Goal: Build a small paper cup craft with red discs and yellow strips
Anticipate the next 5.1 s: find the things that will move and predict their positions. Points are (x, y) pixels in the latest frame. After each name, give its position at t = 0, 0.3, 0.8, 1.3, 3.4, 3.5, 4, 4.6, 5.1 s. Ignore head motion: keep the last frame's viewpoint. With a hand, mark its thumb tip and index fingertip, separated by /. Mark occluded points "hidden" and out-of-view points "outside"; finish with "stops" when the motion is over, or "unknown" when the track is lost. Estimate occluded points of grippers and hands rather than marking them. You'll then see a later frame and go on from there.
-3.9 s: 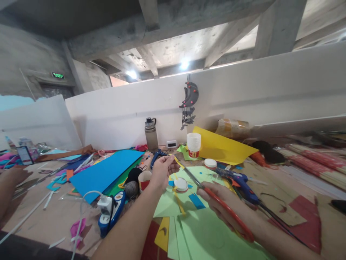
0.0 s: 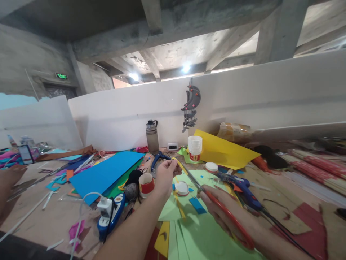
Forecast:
red and yellow handled scissors: (212, 197) (213, 198) (213, 200) (213, 199) (215, 194) (214, 196) (212, 201) (219, 215) (219, 215)
yellow paper strip: (179, 163) (179, 164) (180, 164) (179, 164) (188, 171) (187, 172) (188, 175) (198, 181) (200, 179)
left hand: (178, 159)/(178, 164) (179, 159)/(179, 164) (178, 160)/(179, 164) (179, 160)/(179, 164) (184, 163)/(182, 168) (185, 164)/(183, 168) (190, 170)/(186, 172) (201, 178)/(197, 179) (203, 181)/(199, 182)
right hand: (197, 195)/(205, 203) (196, 194)/(205, 202) (196, 196)/(208, 203) (197, 195)/(206, 203) (207, 189)/(208, 188) (212, 194)/(212, 192) (212, 201)/(212, 196) (201, 185)/(201, 188) (203, 185)/(206, 190)

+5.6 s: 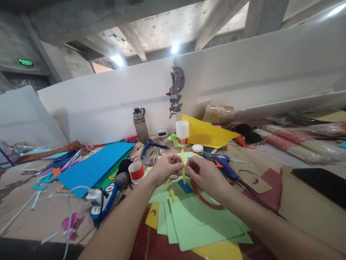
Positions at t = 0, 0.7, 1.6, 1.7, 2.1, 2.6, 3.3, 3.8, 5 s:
yellow paper strip: (183, 166) (183, 183) (180, 164) (180, 167) (183, 178) (184, 182) (196, 186) stops
white paper cup disc with yellow trim: (173, 176) (173, 176) (173, 176) (172, 172) (172, 174) (173, 172) (165, 156) (163, 151) (168, 146)
blue hot glue gun: (222, 162) (222, 162) (222, 162) (222, 162) (222, 162) (222, 162) hidden hidden (200, 154)
left hand: (187, 165)/(182, 162) (184, 178)/(181, 172) (172, 168)/(167, 166) (172, 168)/(168, 166) (173, 170)/(168, 172) (172, 170)/(168, 167) (169, 154)/(167, 156) (168, 154)/(165, 154) (169, 151)/(166, 151)
right hand: (187, 166)/(188, 170) (182, 171)/(173, 155) (189, 165)/(188, 163) (187, 170)/(186, 168) (189, 177)/(188, 177) (189, 182)/(193, 186) unknown

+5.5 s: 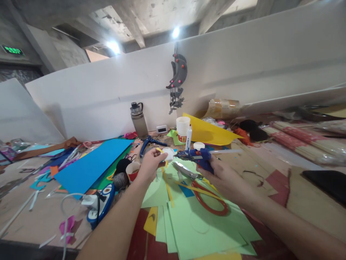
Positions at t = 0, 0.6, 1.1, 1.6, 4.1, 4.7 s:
white paper cup disc with yellow trim: (168, 154) (168, 154) (168, 155) (168, 155) (162, 150) (164, 153)
blue hot glue gun: (200, 157) (200, 157) (200, 157) (200, 157) (226, 168) (226, 168)
left hand: (169, 153)/(165, 152) (170, 153)/(165, 152) (170, 153)/(165, 152) (170, 153)/(165, 152) (163, 149)/(158, 146) (165, 151)/(162, 148)
right hand: (199, 165)/(196, 161) (200, 166)/(195, 160) (201, 166)/(196, 160) (200, 166)/(197, 162) (208, 167)/(213, 174) (184, 184)/(182, 187)

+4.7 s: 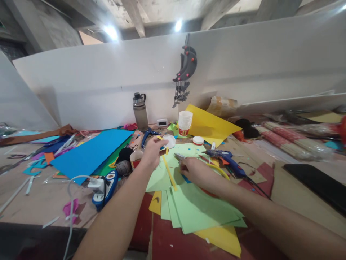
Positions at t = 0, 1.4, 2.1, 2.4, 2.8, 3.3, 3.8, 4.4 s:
yellow paper strip: hidden (182, 158) (185, 147) (185, 148) (185, 149) stops
white paper cup disc with yellow trim: (169, 142) (169, 142) (176, 146) (179, 148) stops
left hand: (170, 139)/(167, 137) (171, 140)/(167, 138) (178, 143)/(174, 140) (180, 144)/(176, 142) (180, 146)/(177, 140) (184, 149)/(178, 141) (186, 152)/(181, 144) (187, 152)/(180, 145)
right hand: (185, 171)/(183, 174) (188, 158)/(187, 162) (189, 147)/(189, 150) (189, 148)/(190, 152) (189, 149)/(190, 153) (189, 150)/(189, 154) stops

